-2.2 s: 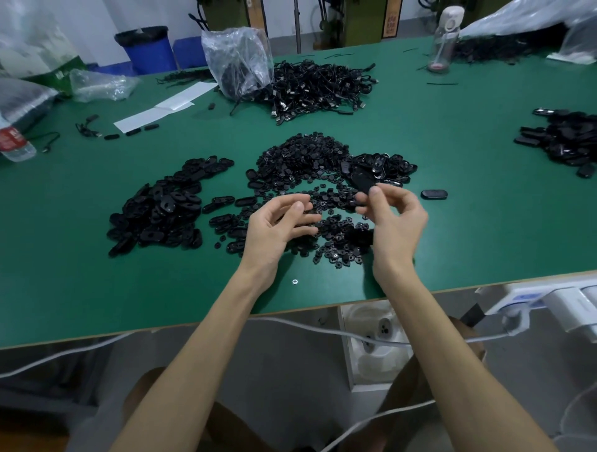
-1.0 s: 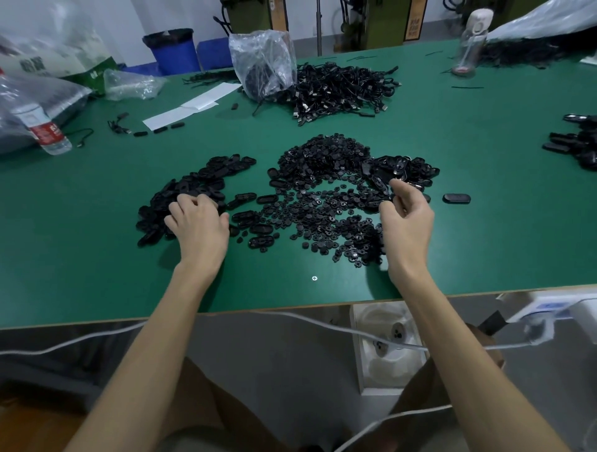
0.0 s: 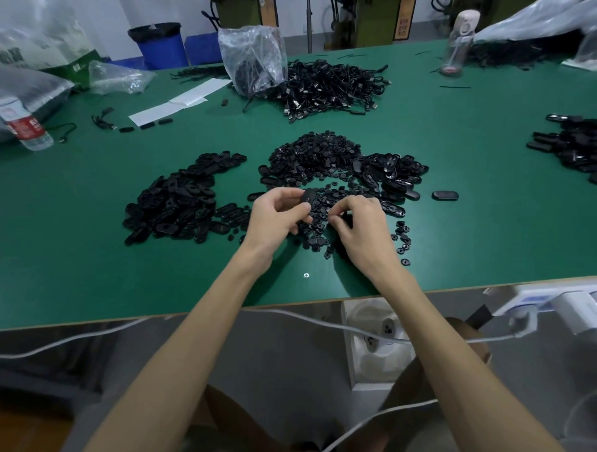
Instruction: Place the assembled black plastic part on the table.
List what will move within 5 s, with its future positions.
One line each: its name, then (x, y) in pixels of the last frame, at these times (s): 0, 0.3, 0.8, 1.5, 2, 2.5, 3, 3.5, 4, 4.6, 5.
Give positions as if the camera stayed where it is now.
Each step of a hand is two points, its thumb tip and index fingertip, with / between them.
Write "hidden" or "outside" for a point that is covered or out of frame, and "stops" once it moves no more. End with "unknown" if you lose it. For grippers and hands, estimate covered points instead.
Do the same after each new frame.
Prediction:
black oval plastic part: (307, 198) (313, 200) (316, 199) (322, 205) (321, 208) (320, 204) (318, 213) (316, 216) (321, 216) (387, 175) (420, 195)
left hand: (306, 206)/(304, 197) (310, 212)/(310, 196) (318, 213)/(312, 190) (321, 220)/(320, 199) (321, 222)/(320, 200) (313, 213)/(315, 201) (311, 219)/(319, 207) (309, 220)/(320, 206) (314, 222)/(321, 206) (303, 204)/(309, 197) (302, 208)/(312, 206)
right hand: (331, 215)/(331, 216) (337, 204)/(334, 197) (331, 207)/(332, 202) (333, 206)/(332, 203) (328, 212)/(325, 208) (326, 214)/(319, 208) (328, 208)/(328, 205) (323, 217)/(324, 205) (326, 217)/(327, 208) (387, 176)/(390, 172) (425, 197)/(426, 198)

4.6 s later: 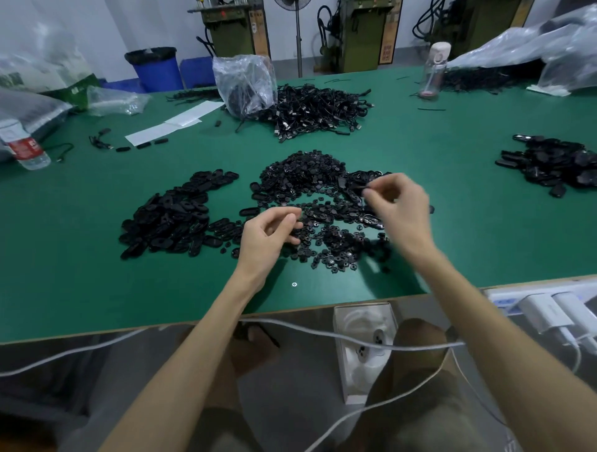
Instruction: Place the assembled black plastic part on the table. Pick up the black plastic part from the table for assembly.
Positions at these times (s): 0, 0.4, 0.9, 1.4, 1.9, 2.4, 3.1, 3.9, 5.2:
black oval plastic part: (365, 191) (398, 209) (397, 205) stops
black oval plastic part: hidden hidden hidden hidden (228, 214) (301, 206) stops
left hand: (291, 218)/(297, 212) (290, 222)/(300, 220) (296, 225)/(308, 223) (219, 219)/(215, 207) (232, 212)/(232, 213) (298, 211)/(301, 213) (298, 217)/(302, 216) (300, 221)/(306, 209) (299, 212)/(297, 204)
right hand: (366, 192)/(369, 188) (403, 210)/(404, 212) (395, 211)/(402, 208) (326, 237)/(334, 223) (331, 239)/(334, 235) (326, 202)/(325, 205) (327, 201)/(322, 197) (314, 214)/(314, 211) (310, 213)/(311, 214)

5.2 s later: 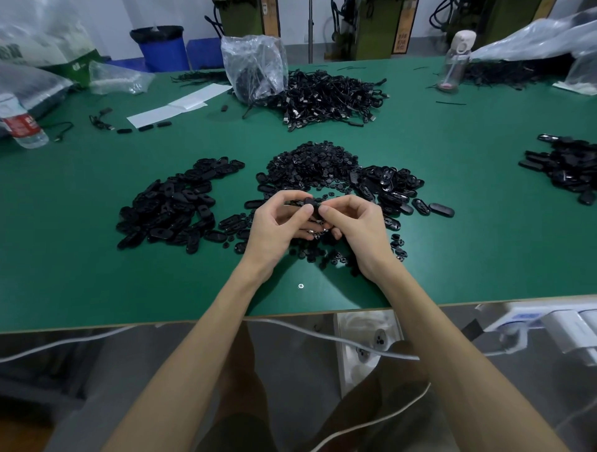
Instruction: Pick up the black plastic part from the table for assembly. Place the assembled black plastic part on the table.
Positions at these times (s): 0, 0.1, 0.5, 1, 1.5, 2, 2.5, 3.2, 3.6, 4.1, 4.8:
left hand: (309, 207)/(307, 199) (308, 211)/(305, 203) (306, 213)/(302, 210) (309, 211)/(306, 208) (310, 216)/(305, 211) (303, 214)/(298, 210) (310, 220)/(305, 213) (308, 221)/(307, 212) (311, 217)/(307, 208) (297, 210)/(304, 207) (236, 199)/(236, 191)
right hand: (321, 209)/(322, 210) (321, 209)/(321, 210) (320, 209)/(321, 210) (318, 211)/(320, 211) (318, 214)/(319, 214) (318, 219)/(308, 211) (321, 211)/(317, 213) (321, 213)/(318, 216) (318, 215)/(320, 211) (381, 193)/(379, 190) (362, 180)/(359, 178)

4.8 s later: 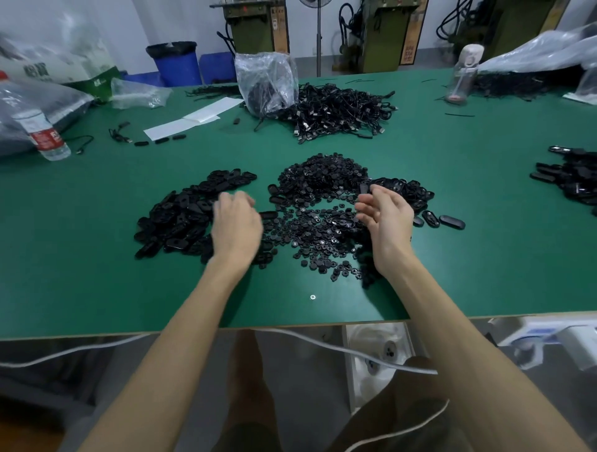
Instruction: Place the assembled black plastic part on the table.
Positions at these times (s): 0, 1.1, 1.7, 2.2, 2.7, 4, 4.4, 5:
left hand: (249, 210)/(249, 203) (299, 211)/(314, 205) (305, 216)/(311, 207) (311, 226)/(314, 211) (310, 213)/(311, 201) (315, 226)/(316, 211) stops
right hand: (373, 193)/(369, 191) (325, 221)/(327, 222) (332, 218)/(328, 214) (330, 219)/(330, 215) (324, 223)/(325, 218) stops

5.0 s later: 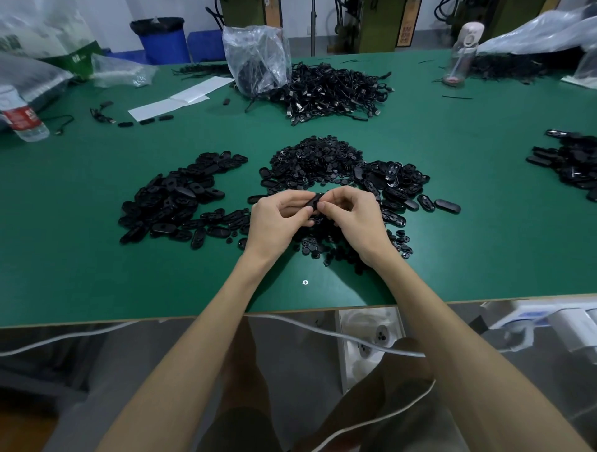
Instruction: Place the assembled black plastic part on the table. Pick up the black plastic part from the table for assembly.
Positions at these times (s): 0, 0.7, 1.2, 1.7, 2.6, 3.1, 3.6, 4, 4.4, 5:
black oval plastic part: (314, 200) (314, 203) (307, 200) (307, 203) (306, 208) (306, 210) (310, 208) (319, 190) (375, 177) (393, 172)
left hand: (310, 211)/(311, 196) (309, 213)/(312, 197) (306, 207)/(302, 198) (311, 210)/(309, 201) (305, 212)/(312, 203) (306, 213)/(316, 204) (308, 210)/(314, 200) (300, 191)/(304, 183) (225, 190)/(227, 169) (202, 196)/(216, 182)
right hand: (320, 206)/(320, 204) (323, 206)/(323, 203) (321, 207)/(309, 200) (319, 201)/(318, 202) (317, 209)/(319, 210) (318, 210)/(320, 213) (320, 206)/(322, 208) (332, 192)/(332, 196) (381, 186)/(379, 185) (376, 191)/(394, 186)

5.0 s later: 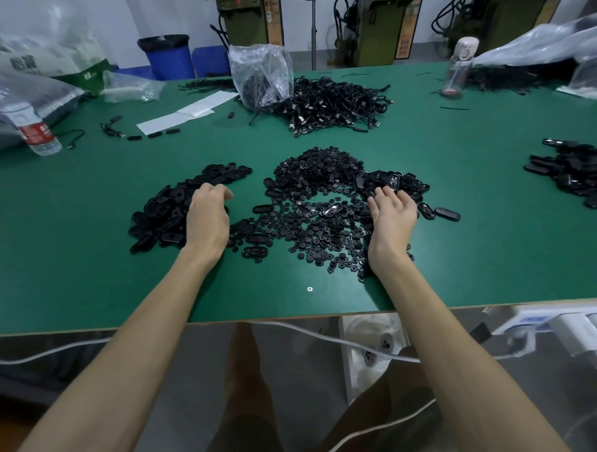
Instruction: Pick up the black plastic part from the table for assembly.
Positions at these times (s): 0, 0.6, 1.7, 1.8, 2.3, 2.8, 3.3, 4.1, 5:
black oval plastic part: hidden (254, 199) (318, 207) (320, 208) (319, 207) (315, 206) (318, 204) (319, 208) (314, 206)
left hand: (209, 206)/(222, 193) (248, 209)/(259, 185) (315, 210)/(315, 204) (317, 212)/(317, 203) (317, 217)/(316, 201) (312, 214)/(314, 202) (315, 211)/(314, 203) (315, 215)/(319, 203) (308, 210)/(307, 204)
right hand: (377, 200)/(395, 195) (321, 218)/(322, 215) (338, 201)/(332, 202) (338, 200)/(333, 200) (338, 206)/(334, 200) (339, 204)/(336, 200) (326, 211)/(327, 207) (328, 209)/(327, 207) (329, 212)/(316, 200)

